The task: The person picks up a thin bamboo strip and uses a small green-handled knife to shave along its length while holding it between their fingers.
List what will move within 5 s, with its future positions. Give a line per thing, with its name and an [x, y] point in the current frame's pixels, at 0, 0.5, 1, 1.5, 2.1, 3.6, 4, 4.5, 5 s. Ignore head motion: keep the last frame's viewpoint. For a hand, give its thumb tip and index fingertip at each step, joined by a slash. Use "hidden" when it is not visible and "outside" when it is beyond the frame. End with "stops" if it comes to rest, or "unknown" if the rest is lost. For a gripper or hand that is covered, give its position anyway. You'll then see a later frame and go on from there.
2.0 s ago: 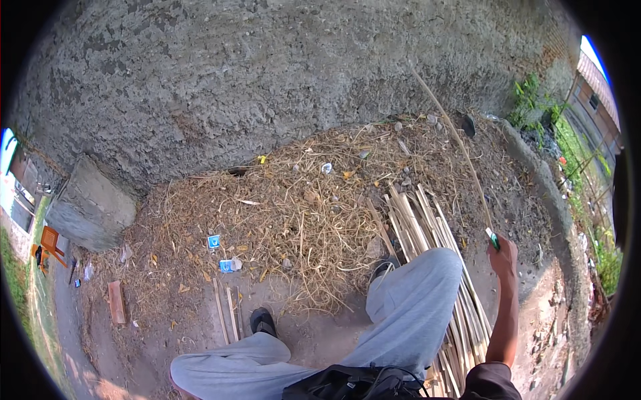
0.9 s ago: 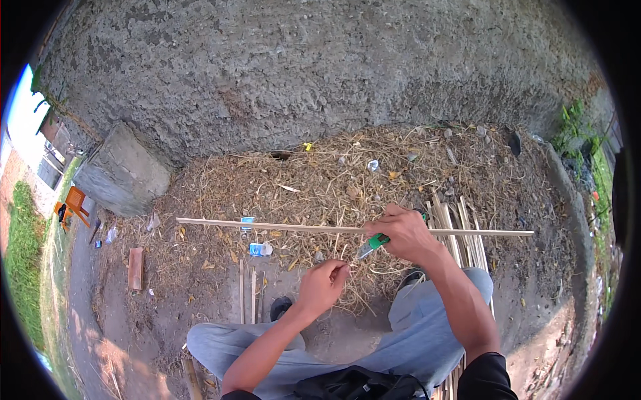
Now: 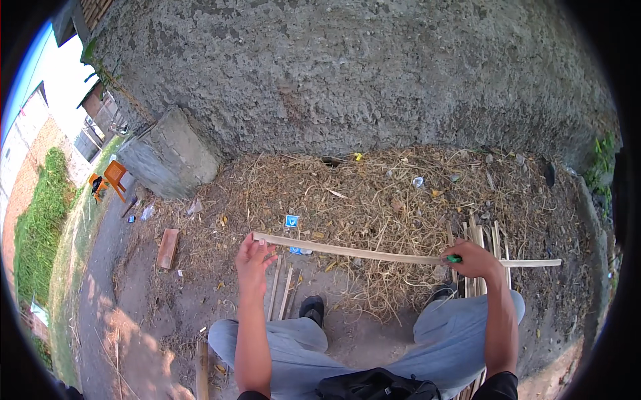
thin bamboo strip: [413, 259] [417, 261] [395, 270] [400, 265] [389, 275] [383, 263] [371, 260] [365, 275] [362, 278]
small green-handled knife: [455, 259] [448, 260] [440, 266] [438, 262] [419, 274] [418, 249] [392, 277] [387, 282] [377, 291]
left hand: [263, 243]/[255, 235] [268, 250]/[258, 241] [353, 278]/[353, 269] [326, 268]/[326, 270] [352, 283]/[352, 271] [359, 291]/[360, 287] [352, 286]/[360, 290] [353, 293]/[363, 299] [349, 294]/[359, 299]
right hand: [449, 265]/[442, 258] [449, 264]/[437, 259] [437, 271]/[427, 266] [432, 268]/[425, 263] [420, 277]/[409, 270] [400, 236]/[396, 244] [390, 290]/[391, 278] [389, 286]/[388, 275] [378, 299]/[379, 283]

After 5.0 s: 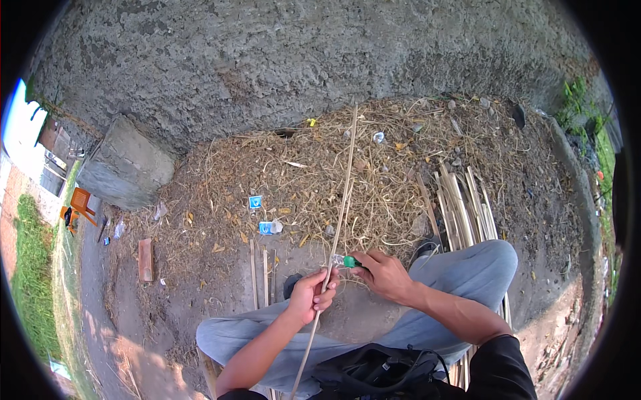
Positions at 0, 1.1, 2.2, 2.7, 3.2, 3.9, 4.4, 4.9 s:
thin bamboo strip: [334, 251] [340, 250] [337, 241] [337, 239] [338, 242] [342, 249] [349, 270] [323, 305]
small green-handled knife: [353, 262] [349, 270] [348, 264] [352, 251] [352, 250] [362, 221] [387, 205] [396, 196]
left hand: [323, 271]/[336, 273] [325, 273]/[330, 281] [325, 267]/[336, 274] [328, 262]/[337, 270] [330, 264]/[339, 272] [330, 274]/[338, 283] [330, 299]/[337, 309] [286, 345]/[291, 357]
right hand: [355, 271]/[353, 254] [352, 278]/[348, 264] [349, 272]/[352, 260] [352, 258]/[358, 247] [355, 256]/[357, 246] [363, 227]/[368, 218] [387, 210]/[391, 205] [396, 198]/[399, 199]

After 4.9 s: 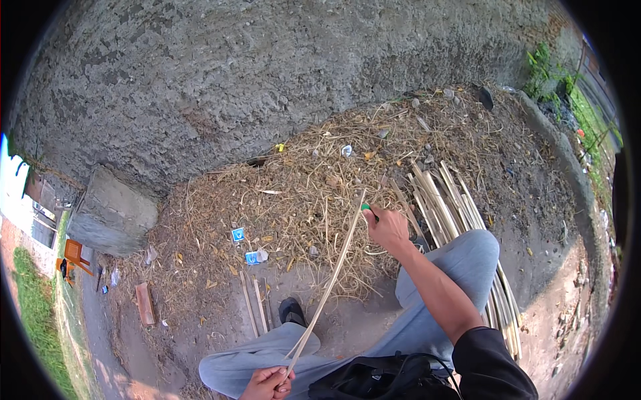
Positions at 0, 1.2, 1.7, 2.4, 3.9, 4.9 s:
thin bamboo strip: [311, 325] [312, 268] [312, 272] [318, 272] [317, 316] [311, 366]
small green-handled knife: [367, 208] [329, 278] [326, 290] [325, 294] [359, 221] [362, 243]
left hand: [283, 368]/[290, 378] [301, 294]/[312, 299] [303, 298]/[315, 303] [309, 300]/[316, 306] [298, 355]/[307, 364] outside
right hand: [367, 210]/[370, 210] [330, 284]/[333, 276] [330, 298]/[329, 283] [329, 303]/[329, 292] [356, 224]/[363, 225] [358, 245]/[363, 244]

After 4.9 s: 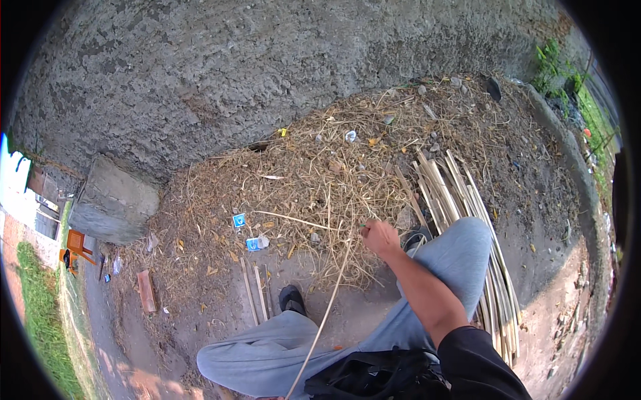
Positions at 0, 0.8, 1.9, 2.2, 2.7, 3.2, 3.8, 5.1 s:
thin bamboo strip: [309, 357] [307, 267] [319, 260] [324, 274] [318, 284] [317, 297] [300, 330] [314, 254]
small green-handled knife: [365, 231] [346, 242] [327, 280] [339, 254] [334, 253] [342, 237] [349, 229] [334, 271]
left hand: [280, 397]/outside [298, 304]/[312, 302] [309, 291]/[320, 294] [315, 300]/[324, 306] [306, 311]/[316, 319] [299, 334]/[309, 341] [272, 379]/[282, 386] [302, 285]/[314, 290]
right hand: [360, 233]/[365, 232] [348, 244]/[358, 243] [330, 286]/[336, 279] [339, 260]/[346, 252] [335, 257]/[342, 253] [342, 241]/[350, 239] [351, 232]/[360, 232] [334, 277]/[343, 271]

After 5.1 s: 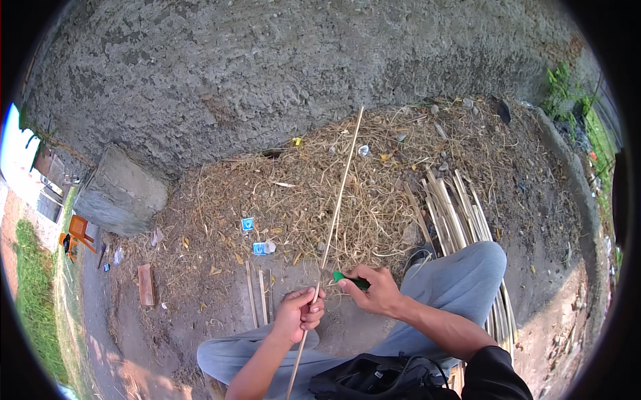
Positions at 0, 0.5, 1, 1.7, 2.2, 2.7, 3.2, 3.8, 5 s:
small green-handled knife: [343, 278] [336, 287] [333, 288] [346, 277] [346, 276] [343, 278] [339, 286] [336, 290] [334, 292]
left hand: [310, 289]/[321, 295] [314, 290]/[323, 298] [314, 292]/[324, 299] [321, 301]/[336, 291] [322, 302]/[335, 292] [315, 296]/[332, 295] [315, 294]/[329, 296] [318, 296]/[329, 300] [317, 295]/[328, 304]
right hand: [343, 283]/[351, 279] [337, 293]/[344, 287] [335, 296]/[341, 289] [345, 283]/[353, 276] [345, 282]/[352, 276] [342, 284]/[350, 278] [340, 292]/[347, 285] [338, 296]/[344, 290] [337, 299]/[340, 289]

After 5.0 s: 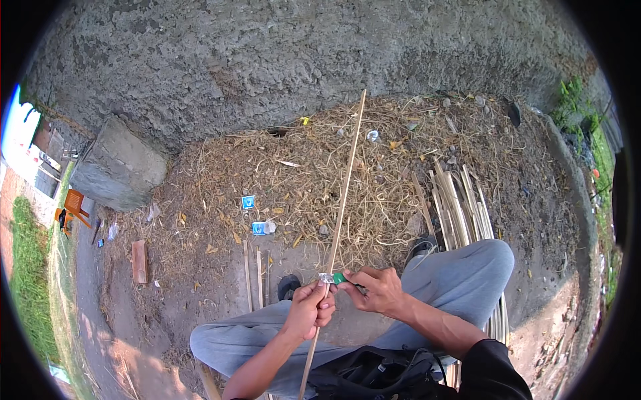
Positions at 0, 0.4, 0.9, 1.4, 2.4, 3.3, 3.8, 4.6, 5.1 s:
thin bamboo strip: [334, 247] [331, 249] [334, 250] [357, 268] [329, 252] [330, 290] [304, 324] [287, 343] [322, 250]
small green-handled knife: [340, 279] [340, 274] [341, 266] [408, 193] [338, 274] [370, 223] [362, 222] [370, 230] [351, 250]
left hand: [322, 281]/[334, 291] [321, 279]/[331, 289] [325, 277]/[334, 287] [332, 307]/[338, 321] [316, 283]/[326, 295] [307, 333]/[315, 344] [270, 376]/[277, 391] outside [304, 294]/[314, 300]
right hand: [343, 286]/[348, 276] [342, 283]/[347, 273] [345, 273]/[351, 263] [406, 195]/[410, 201] [340, 281]/[347, 274] [366, 223]/[373, 225] [362, 225]/[370, 226] [368, 228]/[375, 230] [351, 258]/[359, 255]

